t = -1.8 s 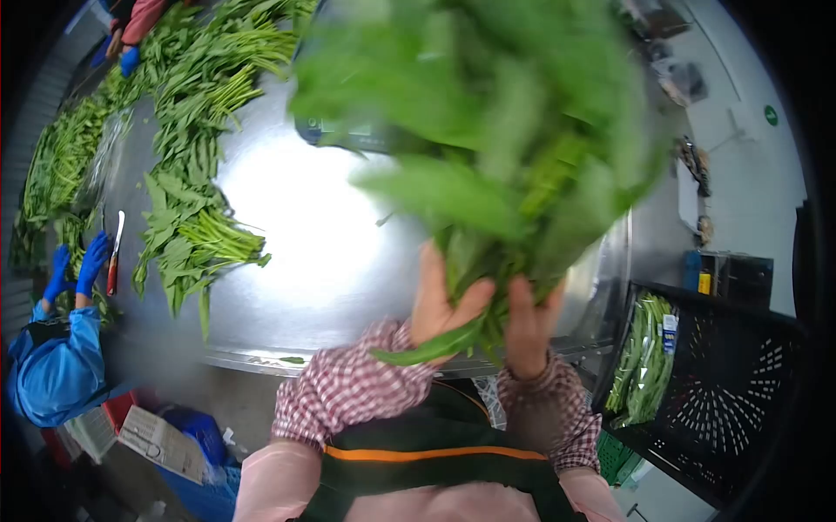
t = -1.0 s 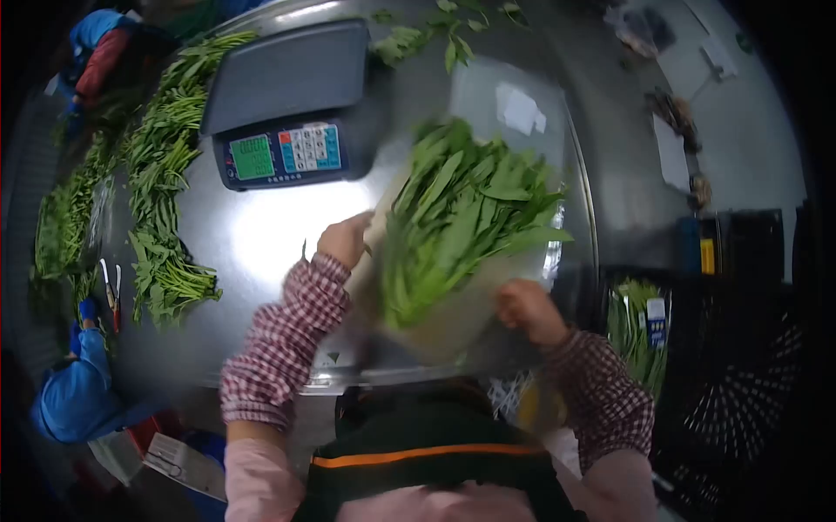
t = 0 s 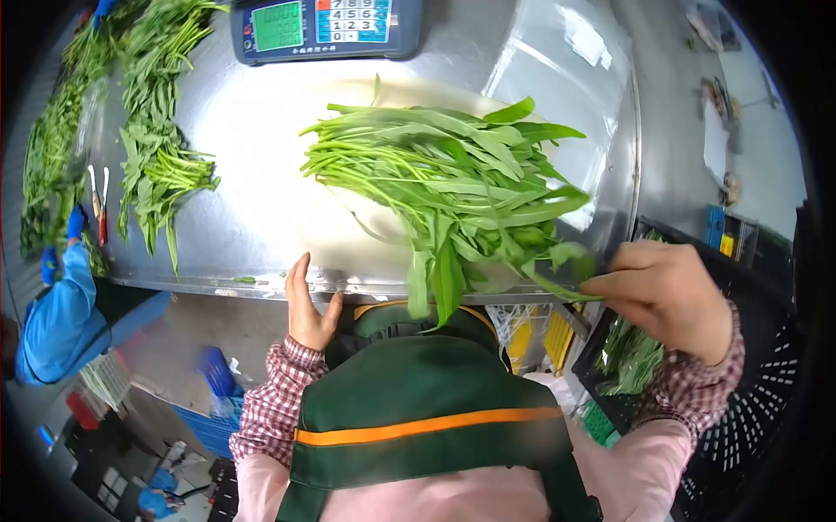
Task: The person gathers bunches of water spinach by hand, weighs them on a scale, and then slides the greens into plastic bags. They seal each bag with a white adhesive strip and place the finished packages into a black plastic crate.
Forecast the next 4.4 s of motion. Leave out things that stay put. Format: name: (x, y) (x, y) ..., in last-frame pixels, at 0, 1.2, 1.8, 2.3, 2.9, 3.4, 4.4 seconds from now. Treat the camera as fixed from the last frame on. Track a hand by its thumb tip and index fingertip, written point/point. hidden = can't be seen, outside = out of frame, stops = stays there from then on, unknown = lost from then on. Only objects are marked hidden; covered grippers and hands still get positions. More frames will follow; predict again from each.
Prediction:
bunch of water spinach: (444, 176) (361, 183) (575, 311) (544, 294) (485, 212) (485, 209) (452, 228)
translucent plastic wrapping sheet: (411, 196) (356, 179) (568, 312) (533, 287) (484, 193) (482, 194) (785, 294)
clear plastic bag with label: (562, 98) (562, 98) (558, 97) (563, 141) (509, 134) (489, 177) (436, 214)
left hand: (338, 297)/(309, 254) (391, 200)/(380, 199) (532, 145)/(534, 139) (577, 251)/(593, 253) (434, 184)/(435, 176) (396, 230)/(391, 218) (413, 312)/(442, 2)
right hand: (630, 295)/(623, 280) (393, 220)/(384, 161) (548, 372)/(590, 343) (520, 347)/(561, 320) (540, 258)/(550, 246) (538, 290)/(530, 296) outside

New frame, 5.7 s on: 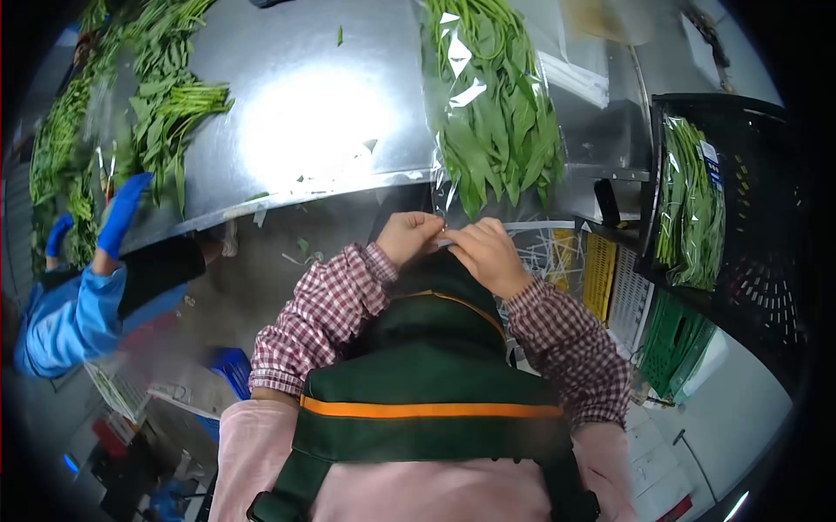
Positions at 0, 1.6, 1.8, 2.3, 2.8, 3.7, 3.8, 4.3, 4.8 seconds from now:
bunch of water spinach: (490, 104) (484, 111) (484, 111) (470, 122) (490, 109) (743, 200) (741, 201) (740, 175) hidden
clear plastic bag with label: (490, 104) (484, 111) (484, 111) (470, 122) (490, 109) (743, 200) (741, 201) (740, 175) hidden
left hand: (439, 220)/(444, 227) (396, 247)/(396, 229) (421, 228)/(437, 217) (395, 177)/(393, 191) (377, 196)/(394, 180) (718, 183)/(696, 160) (729, 184)/(698, 161) (597, 112)/(586, 98) (180, 195)/(163, 222)
right hand: (458, 250)/(454, 238) (606, 341)/(603, 333) (581, 238)/(580, 219) (546, 180)/(543, 183) (545, 213)/(543, 188) (743, 239)/(756, 252) (728, 232)/(737, 245) (681, 132)/(686, 120) (212, 101)/(210, 52)

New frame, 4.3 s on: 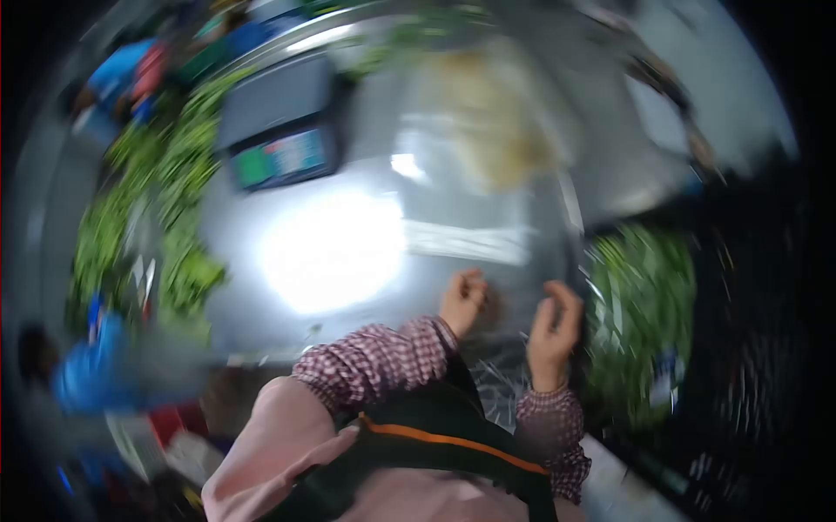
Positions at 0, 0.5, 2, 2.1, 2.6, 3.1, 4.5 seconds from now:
bunch of water spinach: (189, 281) (189, 281) (307, 62) (267, 76) (299, 61) stops
bunch of water spinach: hidden (160, 201) (160, 201) (160, 201) (180, 212) (176, 209) (175, 256)
loose water spinach sprig: hidden hidden (143, 282) (144, 287) (188, 273) (183, 270) (199, 267)
left hand: (482, 287)/(478, 271) (199, 336)/(187, 349) (178, 245)/(166, 240) (164, 280)/(152, 275) (191, 281)/(191, 279) (167, 207)/(166, 207) (138, 324)/(134, 323)
right hand: (550, 301)/(559, 284) (211, 286)/(206, 243) (248, 100)/(244, 67) (181, 135)/(182, 103) (203, 183)/(197, 160) (205, 180)/(198, 163) (189, 276)/(192, 272)

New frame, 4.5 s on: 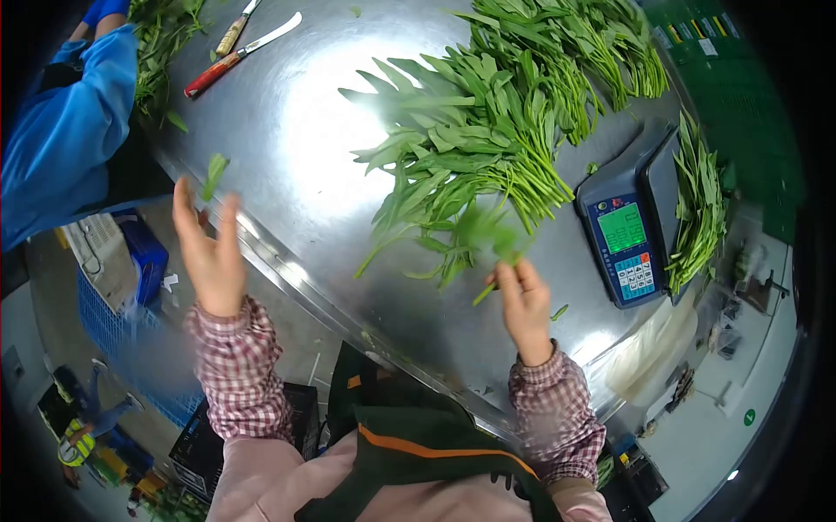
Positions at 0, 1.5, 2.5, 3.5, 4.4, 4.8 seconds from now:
bunch of water spinach: (457, 157) (480, 265) (374, 253) (499, 249) (471, 267) (407, 225)
left hand: (232, 202)/(210, 177) (476, 325)/(484, 314) (439, 302)/(424, 267) (499, 308)/(503, 296) (460, 317)/(457, 303) (444, 300)/(442, 279)
right hand: (491, 279)/(489, 266) (487, 350)/(482, 329) (598, 400)/(591, 380) (528, 324)/(521, 310) (574, 311)/(575, 290) (722, 251)/(719, 242)

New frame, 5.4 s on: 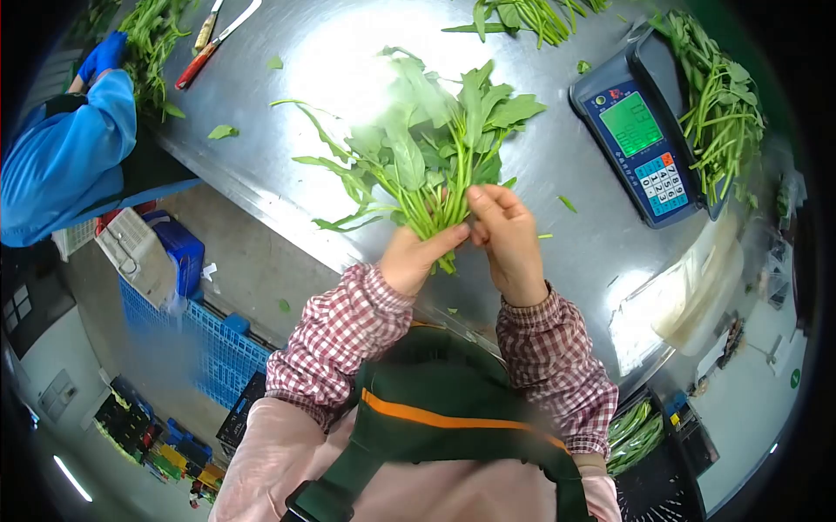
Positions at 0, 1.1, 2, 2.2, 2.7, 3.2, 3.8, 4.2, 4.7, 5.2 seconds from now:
translucent plastic wrapping sheet: (699, 284) (699, 284) (699, 284) (699, 284) (727, 296) (663, 319) stops
bunch of water spinach: (716, 107) (716, 107) (716, 107) (716, 107) (716, 107) (716, 107) (699, 232) (588, 271) (572, 278) (726, 345)
bunch of water spinach: (425, 157) (256, 126) (277, 101) (311, 129) (415, 65) stops
left hand: (461, 226)/(461, 201) (331, 148)/(335, 130) (339, 131)/(335, 121) (391, 145)/(384, 137) (486, 117)/(457, 101) (745, 125)/(699, 63) (664, 246)/(664, 238) (558, 313)/(536, 279) (537, 331)/(502, 296) (695, 367)/(693, 353)
right hand: (479, 195)/(472, 194) (503, 287)/(503, 281) (457, 128)/(461, 128) (433, 173)/(436, 163) (679, 292)/(702, 304) (746, 251)/(742, 242) (687, 318)/(688, 288) (592, 338)/(595, 313) (566, 342)/(590, 327) (686, 380)/(697, 365)

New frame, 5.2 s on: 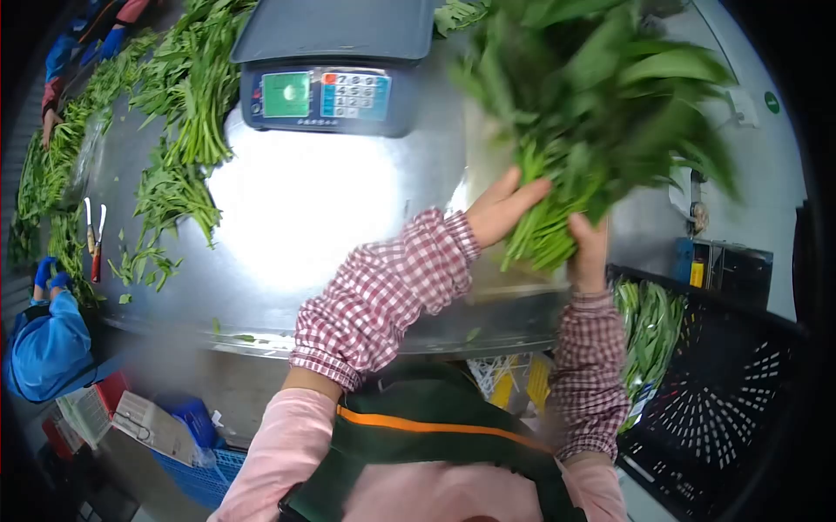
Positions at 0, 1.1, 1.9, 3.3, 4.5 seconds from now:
translucent plastic wrapping sheet: (516, 215) (467, 272) (513, 247) (512, 327) (503, 270)
bunch of water spinach: (581, 124) (456, 284) (510, 245) (509, 324) (498, 279)
clear plastic bag with label: hidden (529, 180) (546, 170) (531, 208) (512, 261)
left hand: (535, 187)/(534, 180) (418, 267)/(449, 237) (464, 232)/(454, 212) (526, 260)/(537, 254) (434, 268)/(424, 242)
right hand: (563, 216)/(578, 187) (456, 260)/(455, 255) (528, 289)/(546, 222) (504, 357)/(542, 320) (558, 321)/(551, 325)

